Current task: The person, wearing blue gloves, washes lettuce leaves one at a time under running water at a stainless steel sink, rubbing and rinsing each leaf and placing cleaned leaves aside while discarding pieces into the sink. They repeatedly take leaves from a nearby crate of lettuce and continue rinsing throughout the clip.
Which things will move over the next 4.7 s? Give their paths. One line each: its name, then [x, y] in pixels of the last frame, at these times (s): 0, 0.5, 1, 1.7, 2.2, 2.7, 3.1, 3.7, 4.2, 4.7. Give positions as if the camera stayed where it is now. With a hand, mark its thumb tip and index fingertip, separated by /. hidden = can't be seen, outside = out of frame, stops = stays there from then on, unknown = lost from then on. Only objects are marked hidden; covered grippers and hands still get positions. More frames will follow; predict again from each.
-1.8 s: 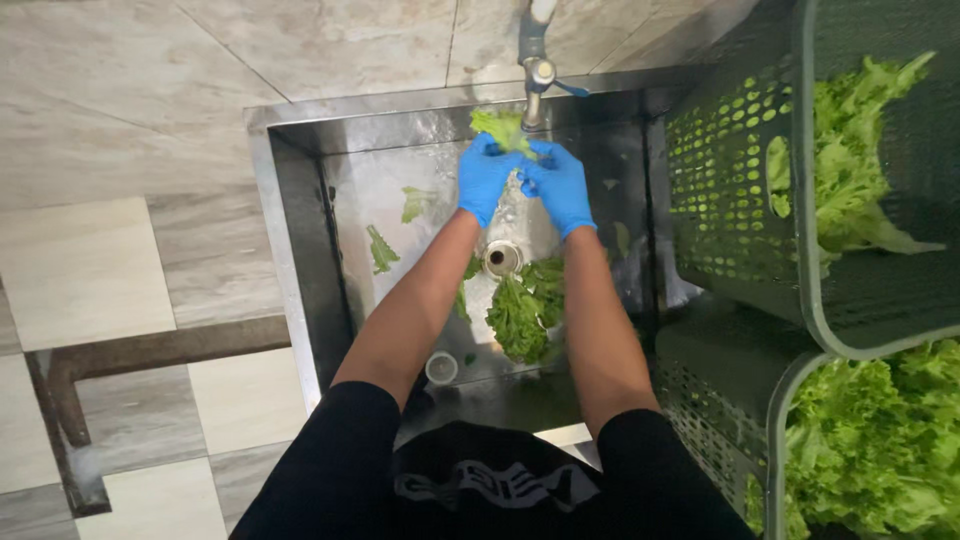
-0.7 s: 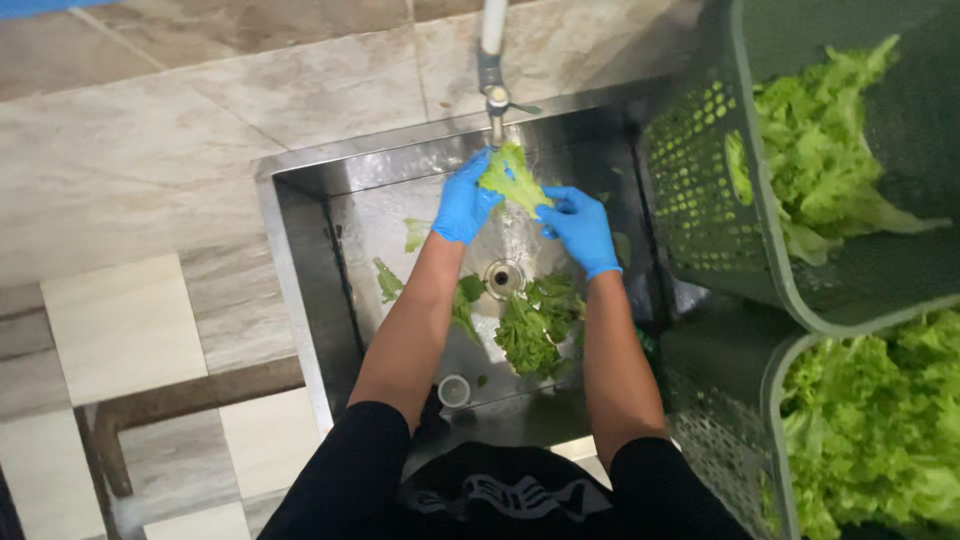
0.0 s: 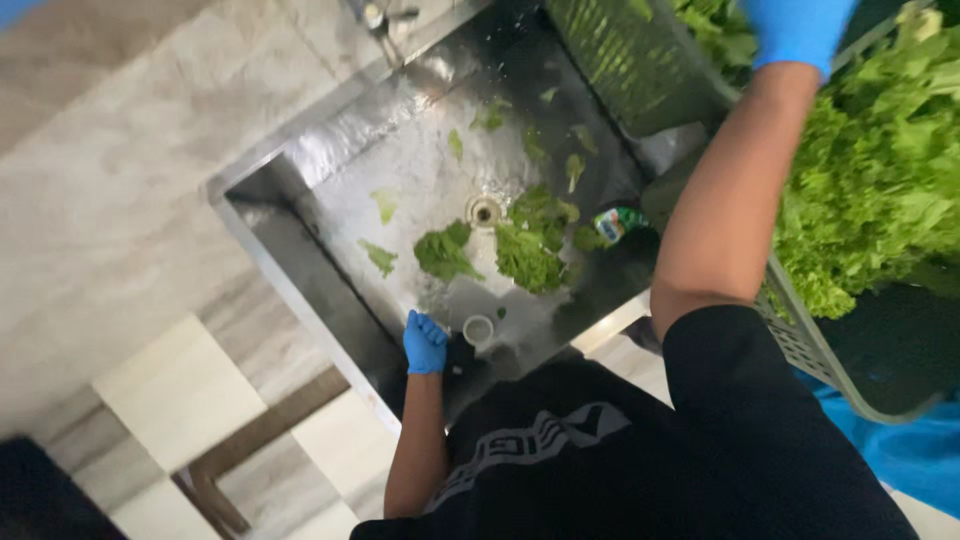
broad frilly lettuce leaf: [446, 251] [446, 251] [434, 255] [458, 278] [444, 274] [439, 205] [454, 152] [394, 108] [434, 77] [403, 81]
left hand: [408, 297]/[416, 318] [379, 381]/[396, 389] [423, 413]/[439, 415] [482, 277]/[485, 281] [458, 280]/[465, 258] [450, 236]/[438, 219] [457, 179]/[450, 187] [362, 117]/[380, 102] [417, 79]/[420, 73] [376, 86]/[374, 70]

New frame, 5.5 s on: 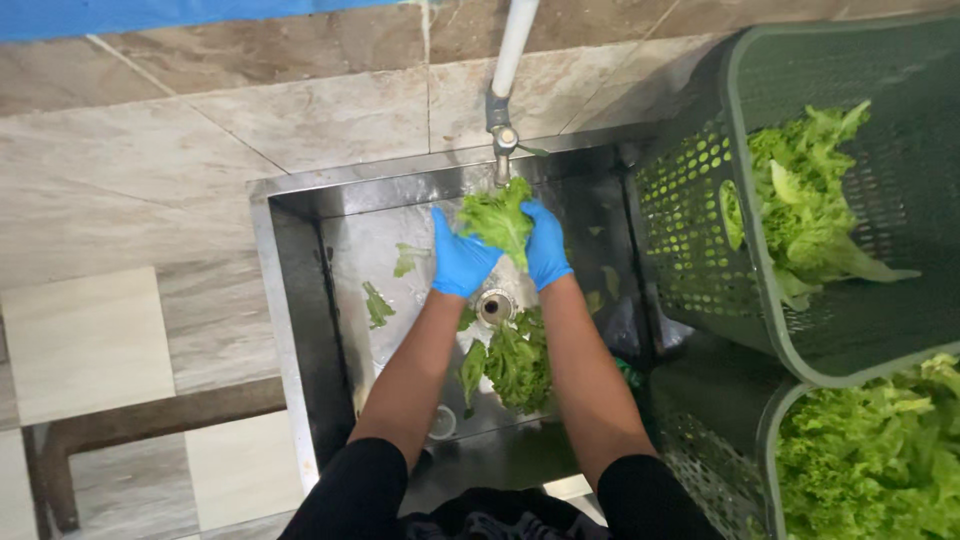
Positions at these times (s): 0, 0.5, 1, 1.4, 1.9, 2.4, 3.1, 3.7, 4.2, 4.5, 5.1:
broad frilly lettuce leaf: [499, 219] [499, 207] [479, 225] [486, 218] [485, 213] [433, 219] [521, 202] [482, 233] hidden hidden hidden
left hand: [433, 203]/[486, 192] [484, 205]/[486, 173] [463, 217]/[475, 206] [463, 206]/[475, 194] [479, 182]/[488, 178] [401, 215]/[397, 189] [489, 181]/[535, 181] [469, 207]/[475, 189] [366, 426]/[382, 409] [359, 474]/[375, 449] [376, 498]/[385, 470]
right hand: [521, 194]/[506, 180] [504, 203]/[517, 176] [477, 212]/[484, 177] [490, 213]/[509, 162] [502, 227]/[524, 190] [461, 177]/[460, 182] [536, 244]/[536, 232] [526, 273]/[524, 261] [720, 282]/[728, 272] [505, 334]/[505, 332] [448, 391]/[461, 406]

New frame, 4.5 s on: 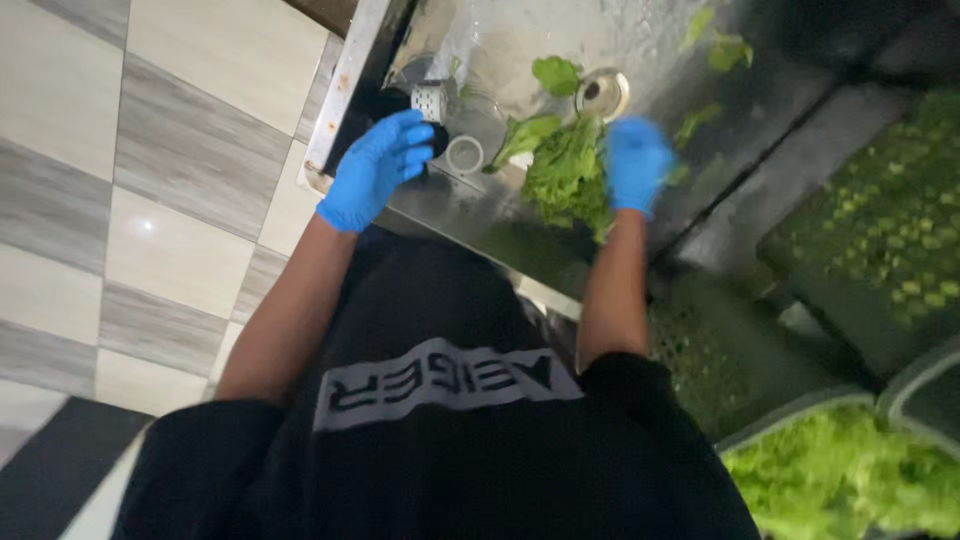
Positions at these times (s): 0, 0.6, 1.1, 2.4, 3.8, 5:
narrow lettuce leaf: [525, 137] [525, 137] [547, 112] [623, 51] outside outside
left hand: [389, 130]/[413, 120] [397, 167]/[416, 150] [474, 158]/[477, 139] [620, 107]/[632, 74] outside outside
right hand: [633, 125]/[632, 122] [503, 127]/[499, 151] [541, 126]/[557, 129] [639, 79]/[653, 67] outside outside

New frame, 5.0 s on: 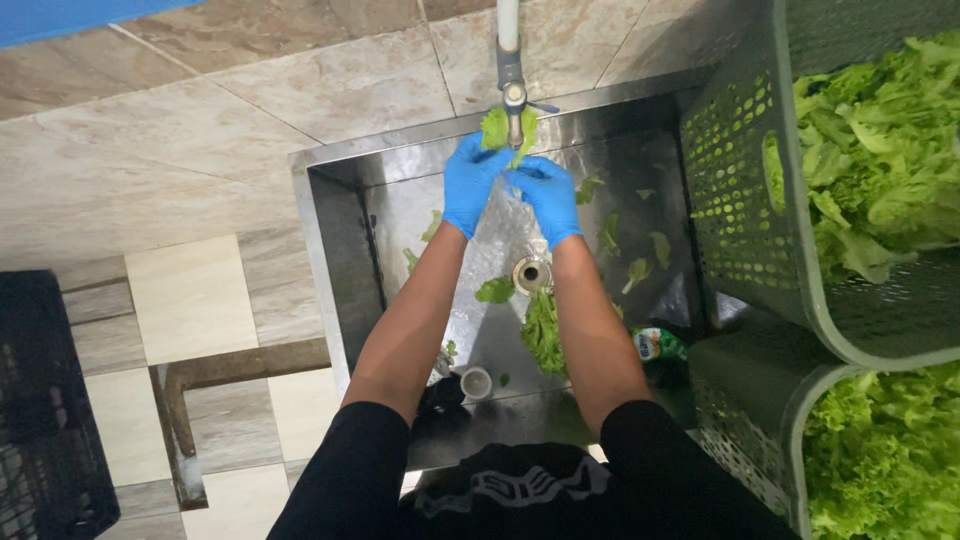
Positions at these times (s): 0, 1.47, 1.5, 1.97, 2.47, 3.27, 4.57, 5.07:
narrow lettuce leaf: [509, 131] [532, 166] [532, 168] [553, 191] hidden hidden hidden hidden
large ruffled lettuce leaf: hidden hidden hidden hidden hidden [560, 329] [610, 367] [589, 325]
left hand: [512, 142]/[505, 129] [530, 144]/[528, 139] [531, 144]/[530, 140] [440, 167]/[448, 169] [357, 399]/[371, 419] [381, 468]/[396, 463] [556, 366]/[539, 340] [570, 351]/[550, 295]
right hand: [505, 167]/[510, 157] [545, 203]/[540, 174] [548, 206]/[542, 176] [602, 202]/[592, 183] [749, 310]/[760, 300] [550, 347]/[566, 335] [625, 364]/[632, 353] [604, 313]/[586, 289]

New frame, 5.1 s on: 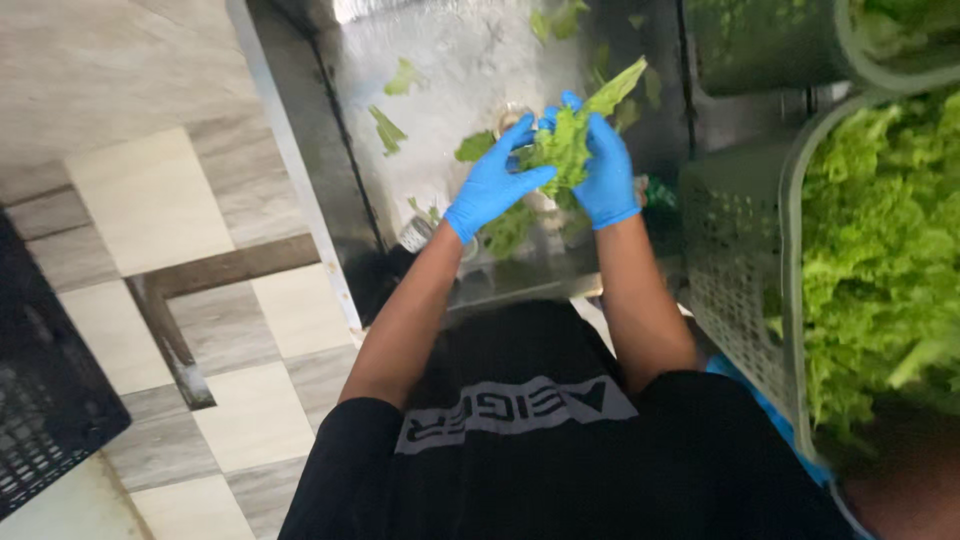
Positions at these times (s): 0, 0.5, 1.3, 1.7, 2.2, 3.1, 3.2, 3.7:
large ruffled lettuce leaf: [571, 141] outside outside outside outside outside outside outside
left hand: [551, 169]/[528, 112] outside outside outside outside outside outside outside
right hand: [588, 123]/[568, 100] outside outside outside outside outside outside outside

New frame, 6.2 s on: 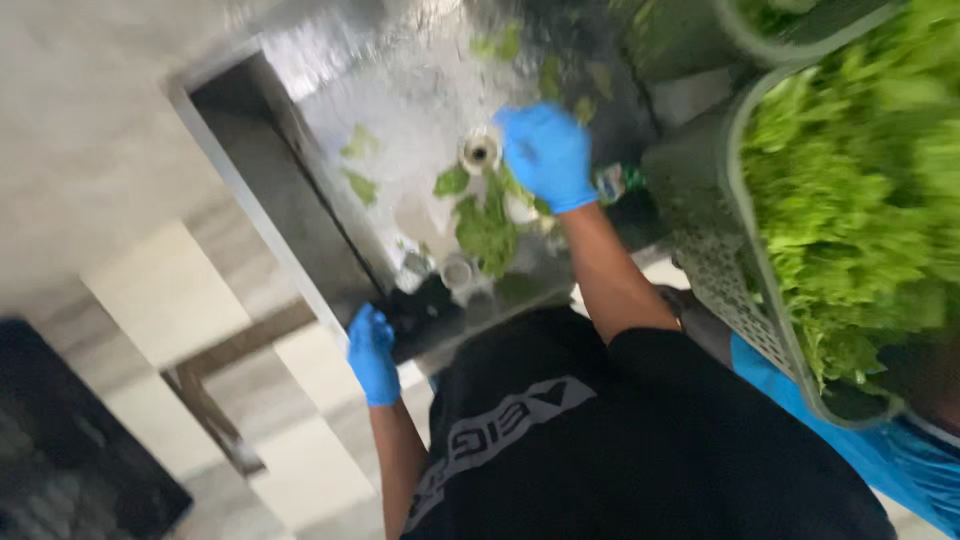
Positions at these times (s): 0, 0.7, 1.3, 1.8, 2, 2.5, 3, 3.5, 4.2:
small light green lettuce leaves: hidden [528, 194] [502, 193] [472, 178] [454, 150] [480, 186] [474, 190] [413, 212] [416, 150]
left hand: [365, 321]/[368, 307] [399, 412]/[418, 424] [426, 371]/[444, 370] [471, 221]/[433, 210] [472, 197]/[469, 190] [472, 234]/[459, 221] [476, 233]/[468, 224] [435, 240]/[435, 238] [404, 164]/[403, 160]
right hand: [512, 129]/[500, 109] [532, 188]/[543, 186] [492, 192]/[503, 174] [464, 185]/[464, 179] [459, 157]/[456, 156] [477, 210]/[473, 194] [489, 217]/[488, 200] [531, 203]/[527, 172] [426, 169]/[419, 131]

